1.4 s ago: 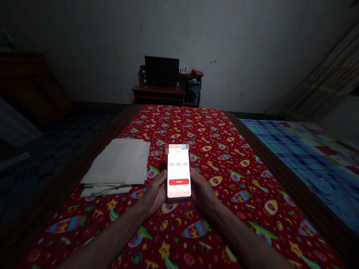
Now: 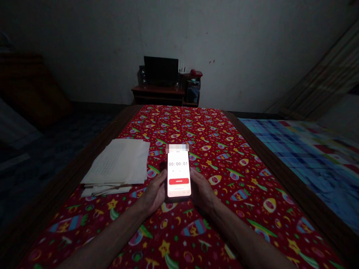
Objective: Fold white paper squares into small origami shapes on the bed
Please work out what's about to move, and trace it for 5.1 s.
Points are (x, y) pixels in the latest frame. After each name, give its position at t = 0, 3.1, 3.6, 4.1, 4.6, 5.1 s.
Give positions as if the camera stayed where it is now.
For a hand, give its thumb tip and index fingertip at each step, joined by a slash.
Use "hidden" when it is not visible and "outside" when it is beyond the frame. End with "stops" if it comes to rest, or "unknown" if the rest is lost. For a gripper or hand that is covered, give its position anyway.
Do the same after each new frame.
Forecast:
white paper sheet: (123, 161) (123, 161) (123, 161) (126, 159) (130, 161) (155, 166)

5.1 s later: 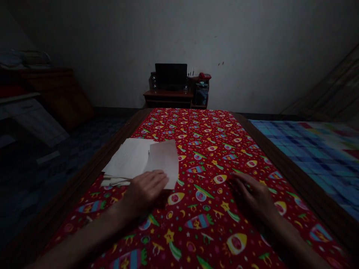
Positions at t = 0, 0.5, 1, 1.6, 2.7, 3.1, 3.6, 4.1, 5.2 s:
white paper sheet: (163, 162) (194, 193) (191, 195) (191, 190) (192, 198) (192, 191) (192, 209) (201, 217) (190, 187)
left hand: (162, 185)/(168, 182) (184, 217)/(197, 206) (174, 216)/(180, 216) (178, 211)/(182, 208) (174, 214)/(178, 215) (171, 191)/(170, 193) (175, 223)/(182, 211) (183, 199)/(190, 201) (175, 197)/(172, 206)
right hand: (236, 183)/(230, 176) (212, 214)/(200, 209) (217, 220)/(205, 213) (218, 211)/(211, 208) (219, 223)/(208, 216) (219, 199)/(217, 200) (218, 244)/(211, 241) (232, 222)/(221, 215) (212, 197)/(213, 204)

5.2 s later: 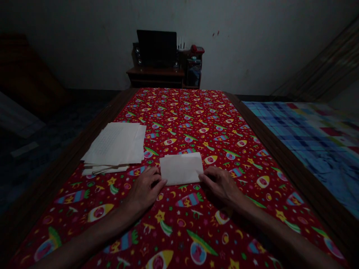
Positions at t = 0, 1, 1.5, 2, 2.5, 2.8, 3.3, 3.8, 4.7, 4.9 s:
left hand: (166, 180)/(163, 188) (180, 187)/(189, 174) (182, 190)/(191, 178) (182, 191)/(189, 185) (170, 193)/(182, 184) (163, 195)/(175, 184) (165, 191)/(176, 181) (167, 183)/(176, 167) (170, 182)/(170, 182) (171, 175)/(166, 178)
right hand: (202, 176)/(203, 183) (201, 175)/(206, 181) (201, 175)/(206, 181) (188, 194)/(184, 175) (198, 203)/(194, 179) (199, 203)/(195, 180) (194, 192)/(190, 181) (185, 186)/(180, 182) (195, 185)/(193, 188) (194, 178)/(196, 187)

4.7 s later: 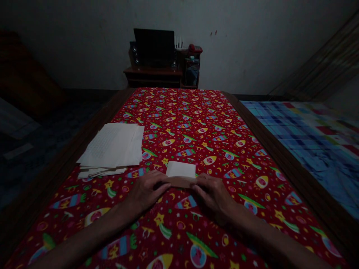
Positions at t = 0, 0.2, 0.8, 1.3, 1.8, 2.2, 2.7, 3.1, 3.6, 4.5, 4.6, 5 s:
left hand: (169, 184)/(169, 184) (169, 177)/(165, 180) (171, 172)/(173, 162) (178, 187)/(185, 175) (182, 195)/(186, 178) (169, 199)/(176, 180) (165, 196)/(173, 181) (166, 188)/(173, 180) (168, 178)/(177, 163) (172, 195)/(169, 199) (171, 192)/(168, 198) (171, 190)/(164, 195)
right hand: (195, 186)/(192, 190) (193, 179)/(196, 188) (193, 176)/(199, 186) (194, 175)/(200, 186) (194, 181)/(193, 177) (196, 211)/(190, 186) (198, 199)/(191, 185) (194, 176)/(198, 177) (196, 178)/(193, 178) (191, 193)/(190, 195) (190, 192)/(190, 195) (189, 190)/(190, 192)

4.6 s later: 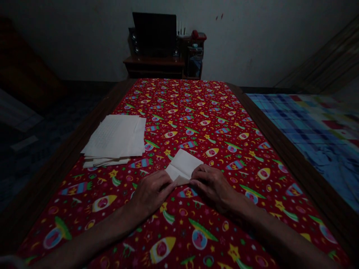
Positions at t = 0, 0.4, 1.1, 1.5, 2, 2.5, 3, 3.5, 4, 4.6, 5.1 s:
white paper sheet: (183, 167) (183, 167) (183, 167) (182, 167) (183, 165) (182, 168) (184, 170) (191, 179) (188, 177) (183, 174) (182, 173)
left hand: (174, 182)/(171, 187) (174, 180)/(167, 185) (174, 180)/(174, 179) (182, 194)/(187, 184) (179, 196)/(188, 184) (162, 197)/(173, 187) (173, 187)/(179, 183) (175, 183)/(183, 179) (169, 195)/(184, 186) (167, 197)/(184, 188) (169, 198)/(187, 188)
right hand: (193, 182)/(192, 185) (191, 180)/(192, 182) (191, 179)/(194, 182) (192, 179)/(194, 182) (191, 192)/(182, 181) (199, 195)/(190, 184) (197, 165)/(200, 163) (206, 198)/(202, 178) (203, 200)/(194, 195) (189, 180)/(192, 181) (189, 177)/(193, 179)

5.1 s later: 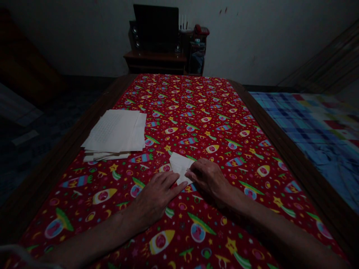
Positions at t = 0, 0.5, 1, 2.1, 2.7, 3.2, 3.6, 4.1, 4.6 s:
left hand: (168, 192)/(187, 183) (171, 193)/(188, 185) (166, 193)/(187, 185) (183, 169)/(179, 169) (182, 168)/(180, 163) (177, 176)/(185, 166) (174, 212)/(186, 190) (172, 184)/(180, 169) (183, 167)/(188, 155)
right hand: (189, 173)/(192, 175) (193, 172)/(192, 171) (200, 202)/(193, 180) (196, 194)/(183, 185) (194, 195)/(183, 179) (193, 193)/(184, 178) (194, 194)/(184, 179) (194, 192)/(183, 178) (194, 188)/(186, 180)

